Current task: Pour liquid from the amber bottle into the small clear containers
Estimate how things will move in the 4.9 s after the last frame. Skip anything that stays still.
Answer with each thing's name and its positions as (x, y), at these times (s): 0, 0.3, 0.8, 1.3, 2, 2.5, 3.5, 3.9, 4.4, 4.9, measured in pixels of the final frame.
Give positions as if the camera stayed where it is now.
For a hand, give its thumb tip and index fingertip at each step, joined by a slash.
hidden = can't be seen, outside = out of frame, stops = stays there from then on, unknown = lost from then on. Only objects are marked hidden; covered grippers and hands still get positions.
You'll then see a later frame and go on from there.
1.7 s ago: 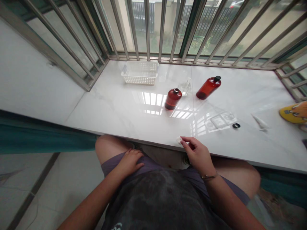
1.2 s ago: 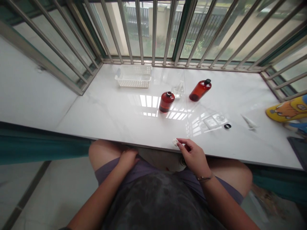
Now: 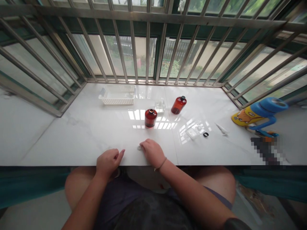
white cotton wad: (140, 148) (175, 127) (160, 137) (159, 143) (140, 153) (124, 160) hidden hidden hidden hidden
right hand: (143, 146)/(141, 146) (177, 127)/(174, 125) (160, 139)/(158, 141) (167, 142)/(166, 138) (177, 126)/(176, 124) (126, 162)/(125, 163) (161, 165)/(156, 162) (183, 154)/(181, 150) (142, 166)/(139, 167) (186, 138)/(186, 136)

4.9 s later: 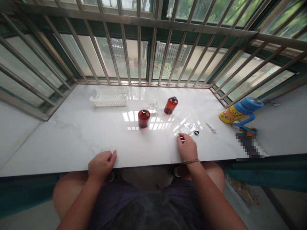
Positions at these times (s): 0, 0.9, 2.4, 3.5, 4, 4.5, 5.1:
white cotton wad: hidden hidden (179, 141) (198, 121) stops
amber bottle: (144, 119) (144, 119) (144, 119) (144, 119) (144, 119) (144, 119) (147, 126)
small pale tweezers: (211, 128) (211, 128) (211, 128) (208, 124) (209, 126) (218, 131) (196, 124)
left hand: (114, 152)/(108, 161) (113, 152)/(108, 162) (114, 152)/(109, 161) (109, 152)/(110, 151) (134, 135)/(128, 125) (151, 122)/(143, 112) (123, 142)/(118, 140)
right hand: (178, 137)/(178, 135) (172, 125)/(169, 125) (184, 140)/(182, 137) (208, 124)/(208, 123) (212, 130)/(214, 128) (221, 132)/(223, 129) (199, 123)/(201, 120)

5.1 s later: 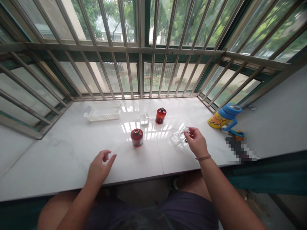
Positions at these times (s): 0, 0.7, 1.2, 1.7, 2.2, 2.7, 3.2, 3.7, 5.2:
flat clear plastic box: (178, 137) (178, 137) (157, 160) (156, 162) (156, 163) (155, 163) (155, 163) (154, 163) (176, 150)
left hand: (114, 155)/(110, 153) (106, 166)/(101, 171) (149, 178)/(142, 160) (154, 170)/(153, 154) (155, 171)/(153, 155) (155, 170)/(152, 155) (154, 170)/(152, 155) (154, 170)/(153, 156) (136, 160)/(135, 156)
right hand: (185, 132)/(188, 129) (175, 139)/(179, 132) (159, 160)/(158, 155) (154, 165)/(156, 158) (154, 170)/(156, 155) (155, 168)/(159, 160) (155, 169)/(155, 156) (151, 164)/(154, 150) (183, 145)/(189, 149)

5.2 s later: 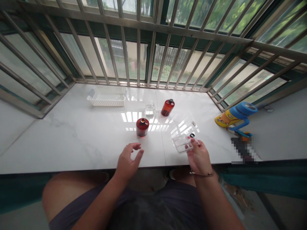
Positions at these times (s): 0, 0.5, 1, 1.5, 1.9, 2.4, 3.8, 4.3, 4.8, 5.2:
black bottle cap: (192, 135) (192, 135) (192, 135) (192, 135) (192, 135) (194, 135) (143, 123) (145, 124) hidden hidden
flat clear plastic box: (184, 143) (199, 144) (207, 117) (203, 120) stops
left hand: (142, 150)/(140, 145) (110, 154)/(105, 163) (111, 155)/(105, 164) (111, 155)/(105, 164) (110, 155)/(105, 164) (118, 153)/(113, 162) (149, 134)/(145, 125) (150, 134)/(145, 123) stops
right hand: (192, 139)/(196, 144) (208, 138)/(203, 139) (203, 115)/(213, 115) (205, 114)/(213, 114) (205, 119)/(214, 116) (189, 135)/(191, 135) (143, 128)/(146, 126) (147, 127)/(146, 122) (147, 131)/(145, 126) (143, 126)/(148, 128)

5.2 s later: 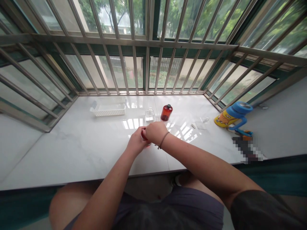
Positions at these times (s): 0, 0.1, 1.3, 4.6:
amber bottle: (144, 135) (144, 136) (146, 135) (179, 129)
black bottle cap: hidden hidden (148, 132) (185, 126)
left hand: (150, 140)/(148, 129) (149, 140)/(147, 129) (152, 141)/(147, 130) (69, 188)/(55, 195)
right hand: (144, 133)/(149, 134) (144, 134)/(149, 134) (150, 134)/(149, 132) (175, 131)/(187, 117)

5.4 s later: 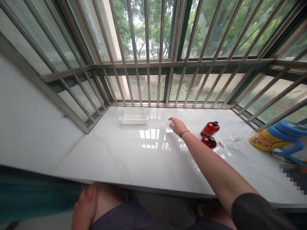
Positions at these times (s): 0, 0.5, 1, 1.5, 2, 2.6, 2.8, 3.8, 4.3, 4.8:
small clear square container: (170, 127) (177, 147) (174, 159) (173, 157) (169, 159) (170, 161) stops
right hand: (171, 125)/(169, 120) (176, 146)/(177, 139) (173, 158)/(177, 149) (172, 156)/(177, 151) (173, 160)/(177, 153) (176, 163)/(185, 147) (172, 163)/(184, 146) (173, 161)/(179, 147) (170, 162)/(178, 146) (179, 155)/(184, 139)

